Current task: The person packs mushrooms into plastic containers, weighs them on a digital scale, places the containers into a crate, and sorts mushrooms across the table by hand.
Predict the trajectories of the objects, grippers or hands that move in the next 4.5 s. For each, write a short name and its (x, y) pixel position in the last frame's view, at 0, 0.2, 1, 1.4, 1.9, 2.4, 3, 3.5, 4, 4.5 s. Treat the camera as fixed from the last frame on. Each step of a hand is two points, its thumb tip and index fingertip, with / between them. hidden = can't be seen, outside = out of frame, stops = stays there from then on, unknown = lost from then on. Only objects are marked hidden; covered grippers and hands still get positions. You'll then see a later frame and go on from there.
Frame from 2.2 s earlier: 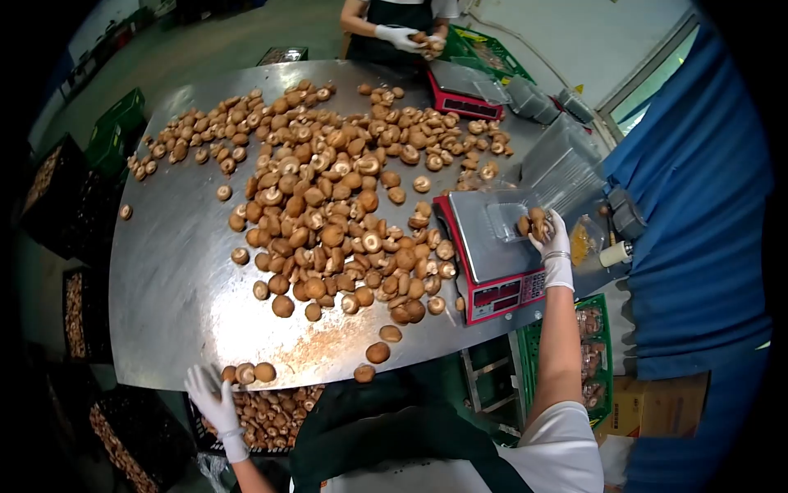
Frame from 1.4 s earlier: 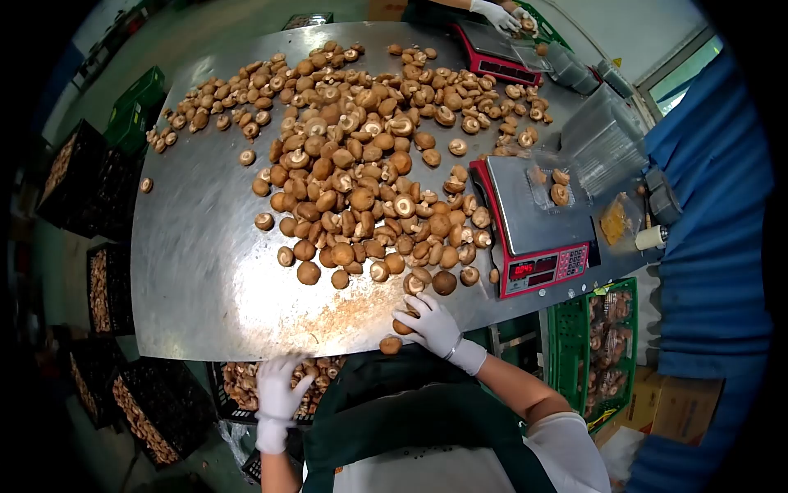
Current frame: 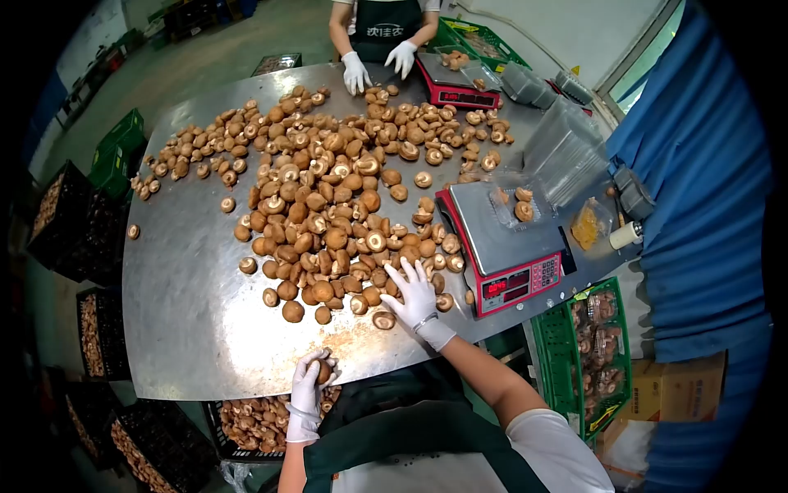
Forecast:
handful of brown mushrooms: (321, 370) (321, 351) (300, 366) (331, 348) (316, 341) (313, 342) (255, 413) (315, 371) (287, 359) (292, 338)
left hand: (316, 361)/(320, 353) (312, 341)/(316, 334) (282, 347)/(295, 338) (321, 331)/(335, 319) (292, 328)/(310, 315) (309, 336)/(306, 312) (270, 422)/(267, 399) (290, 355)/(322, 348) (269, 345)/(286, 341) (279, 329)/(291, 303)
right hand: (383, 297)/(388, 265) (355, 311)/(355, 277) (409, 277)/(407, 254) (380, 280)/(373, 260) (347, 304)/(338, 282) (362, 275)/(347, 281) (322, 369)/(302, 356) (286, 324)/(269, 292) (308, 275)/(309, 248) (290, 293)/(280, 279)

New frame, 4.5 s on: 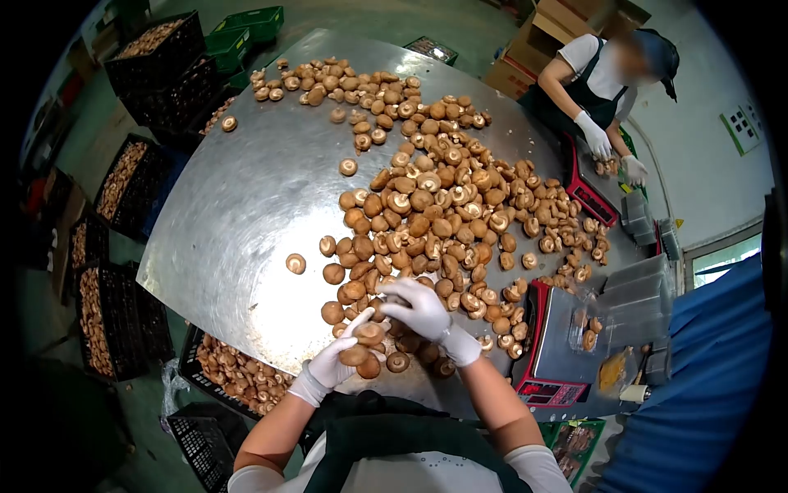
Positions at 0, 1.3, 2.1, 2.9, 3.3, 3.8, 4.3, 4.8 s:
handful of brown mushrooms: (363, 352) (373, 321) (592, 339) stops
handful of brown mushrooms: hidden hidden hidden (363, 316) (305, 320) (374, 336) (369, 320) (385, 336)
left hand: (356, 338)/(374, 313) (354, 314)/(362, 287) (381, 328)/(380, 305) (363, 322)/(366, 299) (288, 301)/(309, 308) (375, 332)/(389, 305) (365, 309)/(375, 292) (386, 315)/(400, 306)
right hand: (384, 309)/(380, 288) (387, 309)/(378, 284) (557, 315)/(568, 298) (392, 317)/(395, 291) (403, 318)/(414, 291) (440, 270)/(442, 246) (453, 258)/(459, 247) (448, 301)/(456, 277)

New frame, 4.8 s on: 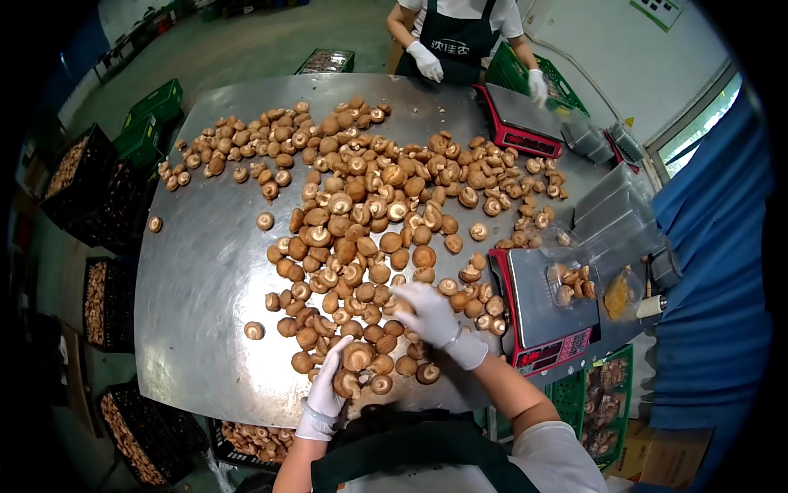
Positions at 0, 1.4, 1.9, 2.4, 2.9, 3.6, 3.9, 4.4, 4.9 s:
clear plastic clamshell container: (571, 282) (571, 282) (571, 282) (571, 282) (571, 282) (571, 282) (569, 299) (562, 299) (640, 406)
handful of brown mushrooms: (352, 369) (331, 366) (389, 366) (578, 261) (566, 293) (566, 293) hidden hidden hidden
pair of brown mushrooms: (404, 304) (430, 266) (460, 332) (614, 262) (629, 268) hidden hidden hidden hidden
left hand: (337, 353)/(351, 338) (290, 355)/(329, 334) (365, 355)/(403, 334) (595, 270)/(591, 247) (597, 314)/(590, 275) (451, 392)/(440, 377) (554, 331)/(549, 324) (558, 334)/(558, 329) (595, 345)/(592, 337)
right hand: (395, 315)/(393, 289) (442, 262)/(424, 248) (477, 321)/(451, 306) (620, 257)/(621, 239) (626, 277)/(630, 255) (595, 252)/(590, 239) (611, 293)/(614, 274) (604, 315)/(600, 315) (654, 413)/(654, 415)

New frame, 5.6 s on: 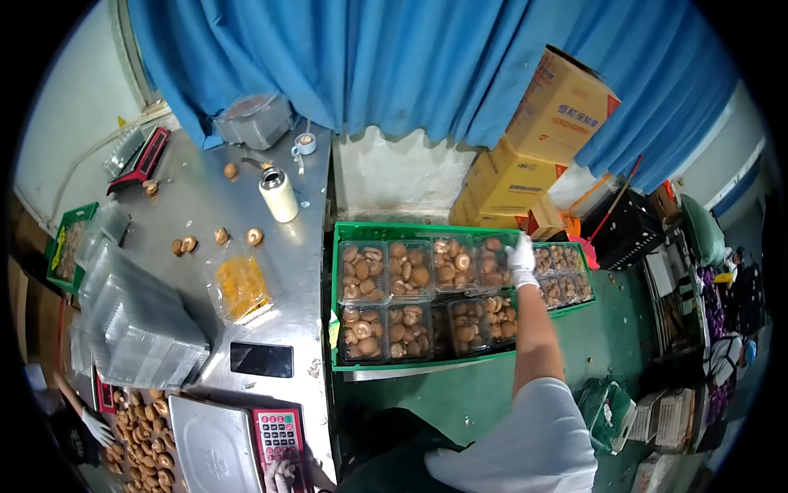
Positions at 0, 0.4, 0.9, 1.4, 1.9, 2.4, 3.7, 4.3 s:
clear plastic clamshell container: hidden hidden (153, 330) (146, 379) (220, 472) stops
left hand: (277, 469)/(277, 458) outside/(273, 487) outside outside outside outside outside outside
right hand: (505, 245)/(518, 231) (243, 288)/(235, 266) (120, 333)/(121, 324) (131, 425)/(132, 421) outside outside outside unknown

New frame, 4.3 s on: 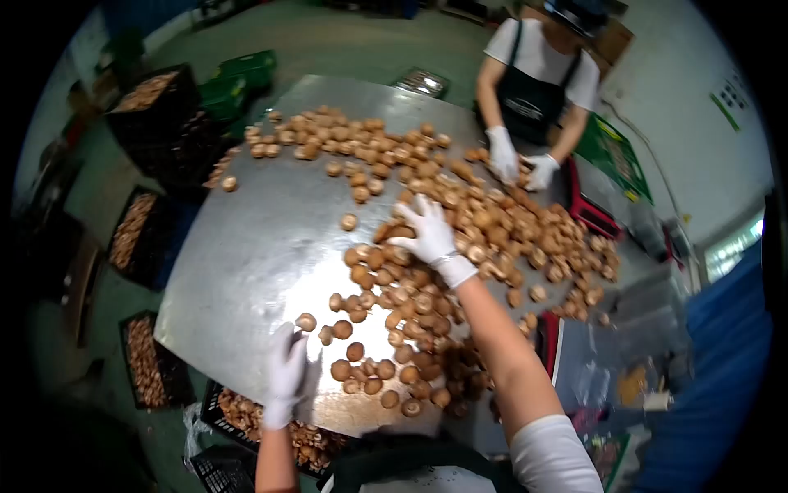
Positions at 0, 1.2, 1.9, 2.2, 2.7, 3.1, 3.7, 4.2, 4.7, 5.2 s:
handful of brown mushrooms: hidden hidden (426, 376) (422, 384) (401, 391) (413, 417) (417, 411) (400, 411) (323, 391) (396, 403)
pair of brown mushrooms: hidden hidden hidden hidden hidden hidden hidden hidden (411, 346) (450, 370)
left hand: (304, 339)/(301, 324) (381, 375)/(379, 358) (426, 380)/(429, 363) (426, 391)/(422, 366) (389, 387)/(398, 373) (411, 403)/(421, 388) (408, 386)/(433, 385) (391, 390)/(414, 387) (296, 373)/(326, 360) (377, 381)/(404, 370)
right hand: (391, 244)/(401, 207) (493, 335)/(484, 319) (474, 361)/(448, 351) (443, 387)/(442, 359) (432, 401)/(436, 374) (466, 345)/(480, 319) (489, 297)/(494, 281) (445, 353)/(448, 328) (410, 367)/(412, 341) (469, 367)/(448, 351)

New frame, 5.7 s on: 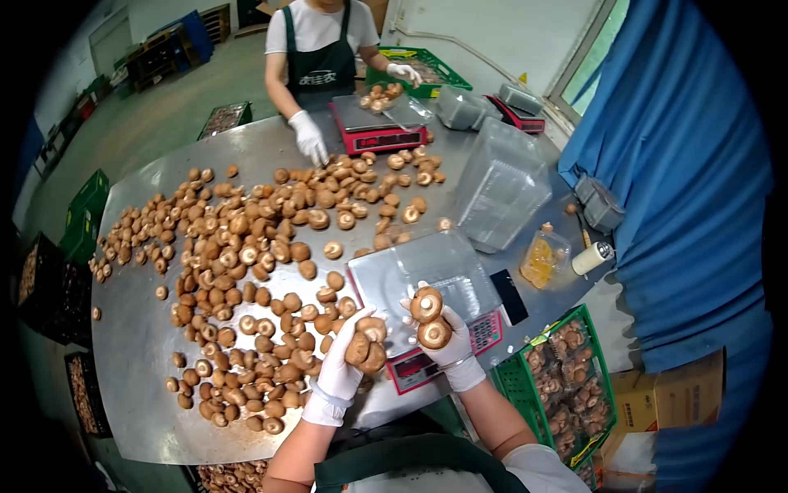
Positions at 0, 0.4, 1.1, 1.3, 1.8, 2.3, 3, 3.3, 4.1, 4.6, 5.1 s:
handful of brown mushrooms: (366, 345) (441, 298) (408, 327) (342, 358) (266, 394) (237, 451) (202, 446) (231, 450) (210, 431) (194, 409) (236, 401)
pair of brown mushrooms: (430, 318) (472, 284) (456, 295) stops
few brown mushrooms: hidden hidden hidden hidden hidden hidden hidden hidden (220, 340) (230, 386) (268, 416)
left hand: (348, 323)/(371, 311) (440, 288)/(433, 268) (419, 339)/(392, 303) (364, 368)/(326, 332) (280, 408)/(254, 366) (223, 438)/(234, 431) (187, 432)/(191, 422) (217, 433)/(224, 426) (196, 415)/(203, 407) (178, 406)/(186, 389) (228, 410)/(224, 380)
right hand: (448, 308)/(418, 289) (486, 274)/(468, 259) (414, 337)/(406, 317) (370, 368)/(360, 352) (295, 382)/(299, 379) (293, 389)/(295, 383) (245, 430)/(231, 402) (235, 414)/(221, 393) (215, 367)/(224, 354) (221, 369)/(211, 374) (245, 400)/(239, 384)

